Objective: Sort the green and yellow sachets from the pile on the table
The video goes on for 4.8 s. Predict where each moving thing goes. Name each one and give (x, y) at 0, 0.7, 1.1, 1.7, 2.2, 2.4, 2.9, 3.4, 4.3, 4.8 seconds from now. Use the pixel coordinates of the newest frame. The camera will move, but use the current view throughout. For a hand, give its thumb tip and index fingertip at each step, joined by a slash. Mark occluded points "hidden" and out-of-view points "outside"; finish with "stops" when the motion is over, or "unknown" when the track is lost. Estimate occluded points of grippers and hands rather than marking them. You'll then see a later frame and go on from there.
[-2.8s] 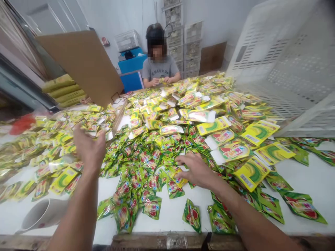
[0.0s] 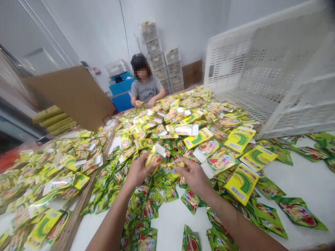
bunch of yellow sachets: (176, 166) (177, 175) (171, 172) hidden hidden hidden hidden hidden hidden hidden
yellow printed carton: (155, 157) (166, 190) (165, 187) (163, 196) (104, 140) hidden hidden hidden hidden hidden
bunch of yellow sachets: hidden hidden hidden hidden hidden hidden (155, 166) (165, 180) (161, 180) (173, 170)
left hand: (158, 163)/(156, 158) (167, 187)/(170, 183) (167, 182)/(167, 174) (167, 183)/(171, 181) (105, 147)/(102, 147) (155, 161)/(148, 165) (155, 170)/(155, 173) (167, 178)/(163, 187) (158, 176)/(158, 179) (157, 174)/(154, 181)
right hand: (175, 165)/(174, 164) (173, 172)/(173, 173) (171, 170)/(170, 170) (164, 183)/(163, 180) (173, 168)/(173, 165) (173, 167)/(171, 163) (169, 176)/(167, 172) (167, 173)/(170, 176) (162, 180)/(169, 186) (168, 170)/(173, 175)

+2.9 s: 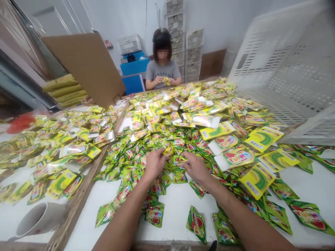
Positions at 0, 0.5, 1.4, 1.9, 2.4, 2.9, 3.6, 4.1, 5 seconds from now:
bunch of yellow sachets: (168, 151) (180, 164) (177, 164) (189, 156) (184, 165) (184, 163) (283, 185) (187, 150) (212, 144)
yellow printed carton: (256, 181) (256, 181) (256, 181) (256, 181) (256, 181) (256, 181) (256, 181) (194, 175) (180, 162)
left hand: (169, 155)/(168, 157) (182, 163)/(176, 170) (175, 160)/(173, 163) (171, 158)/(167, 164) (173, 162)/(167, 159) (176, 159)/(172, 159) (185, 167)/(181, 166) (183, 169)/(171, 156) (178, 166)/(179, 161)
right hand: (181, 162)/(179, 158) (183, 159)/(185, 162) (178, 164)/(184, 170) (184, 156)/(188, 161) (180, 163)/(179, 162) unknown

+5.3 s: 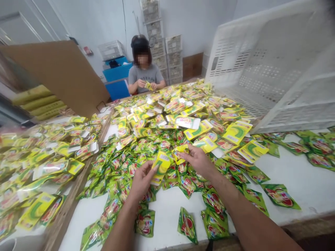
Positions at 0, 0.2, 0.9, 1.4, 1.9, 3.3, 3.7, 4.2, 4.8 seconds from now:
bunch of yellow sachets: (181, 153) (181, 157) (179, 158) (178, 159) (171, 160) hidden hidden hidden hidden
yellow printed carton: (161, 166) (155, 161) (153, 167) (163, 172) (161, 172) (65, 133) hidden hidden hidden
bunch of yellow sachets: hidden hidden hidden hidden hidden hidden hidden (133, 144) (167, 163)
left hand: (158, 167)/(160, 164) (153, 163)/(153, 159) (153, 166)/(150, 160) (160, 168)/(158, 168) (164, 170)/(163, 165) (92, 132)/(83, 130) (137, 145)/(137, 143) (132, 142)/(132, 141) (162, 163)/(161, 161)
right hand: (178, 152)/(178, 152) (176, 157)/(174, 154) (172, 167)/(165, 169) (173, 157)/(179, 161) (170, 159)/(172, 158) (171, 156)/(172, 151) (170, 157)/(169, 157) stops

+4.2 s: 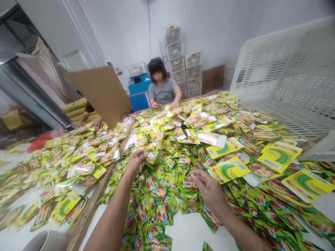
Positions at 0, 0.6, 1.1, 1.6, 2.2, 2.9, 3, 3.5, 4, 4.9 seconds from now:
bunch of yellow sachets: (151, 155) (187, 183) (202, 173) (212, 179) (218, 179) (222, 180) (222, 177) (231, 172) (218, 179) (197, 192)
yellow printed carton: (229, 169) (229, 169) (229, 169) (229, 169) (229, 169) (229, 169) (229, 169) (229, 169) (206, 164) (182, 180)
left hand: (150, 154)/(150, 152) (182, 182)/(180, 179) (194, 177)/(187, 172) (204, 173)/(201, 172) (217, 169)/(214, 169) (218, 178)/(211, 165) (218, 178)/(210, 165) (220, 166)/(206, 158) (214, 178)/(203, 162) (190, 187)/(188, 182)
right hand: (192, 174)/(189, 175) (191, 175)/(191, 175) (203, 169)/(201, 168) (210, 178)/(211, 174) (217, 178)/(221, 172) (218, 178)/(220, 177) (218, 179)/(218, 178) (226, 168)/(223, 165) unknown

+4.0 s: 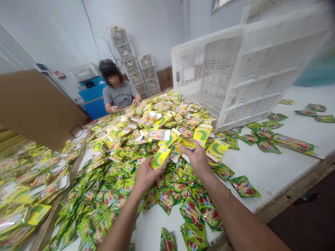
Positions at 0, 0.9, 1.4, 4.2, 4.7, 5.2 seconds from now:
bunch of yellow sachets: (163, 169) (148, 188) (157, 180) hidden hidden hidden
yellow printed carton: (160, 158) (139, 180) (148, 193) hidden hidden hidden
left hand: (164, 168)/(156, 157) (142, 185)/(143, 181) (151, 197)/(152, 186) (127, 188)/(122, 176) (124, 199)/(127, 177) (129, 198)/(129, 176)

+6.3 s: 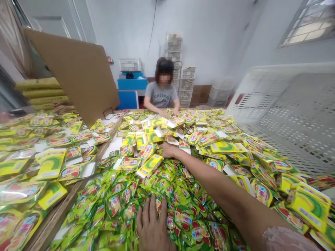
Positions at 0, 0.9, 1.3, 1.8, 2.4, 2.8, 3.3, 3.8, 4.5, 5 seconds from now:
bunch of yellow sachets: hidden (203, 218) (203, 218) (200, 227) outside (206, 235) (213, 208) (224, 209) (212, 238) (208, 235)
yellow printed carton: hidden (219, 210) (219, 210) (219, 210) (219, 210) (219, 210) (213, 193) outside outside outside
left hand: (162, 230)/(164, 198) (185, 227)/(167, 206) (198, 214)/(185, 211) outside/(186, 250) outside outside/(209, 247) (215, 200)/(203, 202) outside/(219, 231) outside/(220, 249) outside
right hand: (160, 157)/(158, 153) (206, 210)/(204, 213) (219, 213)/(214, 211) outside/(214, 249) outside outside/(209, 239) (229, 220)/(225, 210) (246, 229)/(236, 215) outside/(217, 247) (227, 250)/(218, 234)

